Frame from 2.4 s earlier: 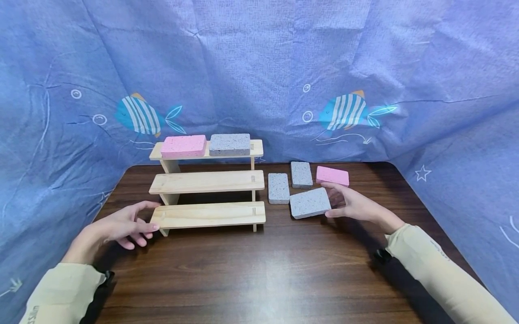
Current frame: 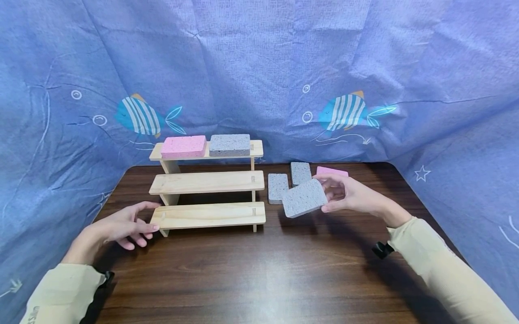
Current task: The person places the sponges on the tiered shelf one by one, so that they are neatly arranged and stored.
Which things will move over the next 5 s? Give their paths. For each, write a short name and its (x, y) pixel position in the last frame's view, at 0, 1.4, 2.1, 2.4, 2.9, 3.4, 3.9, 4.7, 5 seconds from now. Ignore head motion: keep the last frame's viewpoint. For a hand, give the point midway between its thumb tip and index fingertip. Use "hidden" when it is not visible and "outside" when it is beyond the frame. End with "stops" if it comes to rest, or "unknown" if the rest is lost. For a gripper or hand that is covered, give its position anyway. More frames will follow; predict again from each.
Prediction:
gray speckled sponge: (304, 198) (284, 191) (268, 188) (260, 187) (247, 184) (232, 182) (210, 179) (193, 179) (190, 177)
right hand: (319, 196) (300, 188) (283, 184) (276, 183) (263, 180) (248, 177) (226, 176) (208, 174) (204, 172)

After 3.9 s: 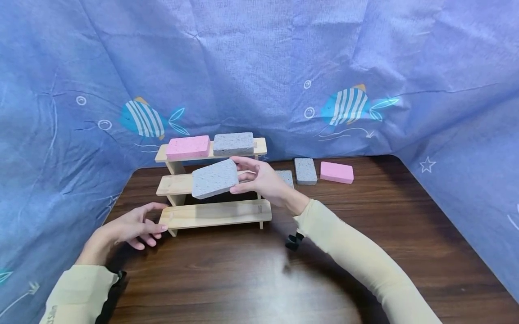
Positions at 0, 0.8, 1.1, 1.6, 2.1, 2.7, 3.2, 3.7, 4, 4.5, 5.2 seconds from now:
gray speckled sponge: (215, 178) (198, 178) (195, 176) (191, 181) stops
right hand: (230, 174) (212, 173) (209, 172) (203, 176) (201, 179) (201, 180) (201, 180) (201, 180) (201, 179) (202, 178) (208, 177)

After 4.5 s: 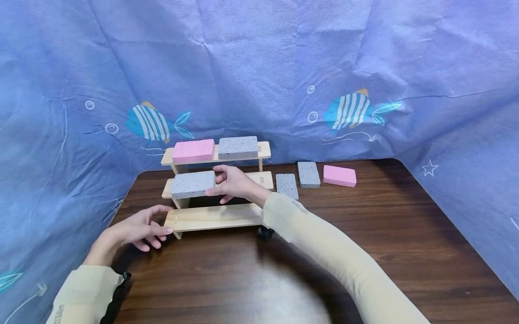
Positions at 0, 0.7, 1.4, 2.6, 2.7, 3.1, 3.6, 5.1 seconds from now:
right hand: (207, 180) (214, 180) (254, 167) (355, 153) (356, 156) (355, 166) (347, 174) (342, 179)

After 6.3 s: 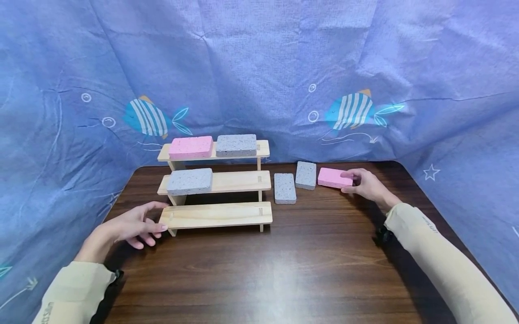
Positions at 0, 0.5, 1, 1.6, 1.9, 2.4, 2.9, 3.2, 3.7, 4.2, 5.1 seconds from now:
pink sponge: (335, 178) (336, 178) (338, 175) (337, 171) (332, 170) (309, 169) (284, 171) (270, 171) (257, 172) (248, 176) (241, 177)
right hand: (343, 183) (346, 183) (348, 181) (348, 178) (345, 177) (322, 176) (297, 177) (282, 177) (270, 178) (261, 182) (253, 183)

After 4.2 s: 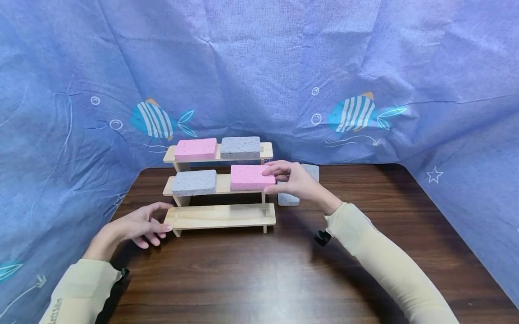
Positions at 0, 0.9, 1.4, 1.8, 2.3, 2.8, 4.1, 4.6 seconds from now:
pink sponge: (252, 177) (245, 178) (244, 180) stops
right hand: (265, 183) (257, 184) stops

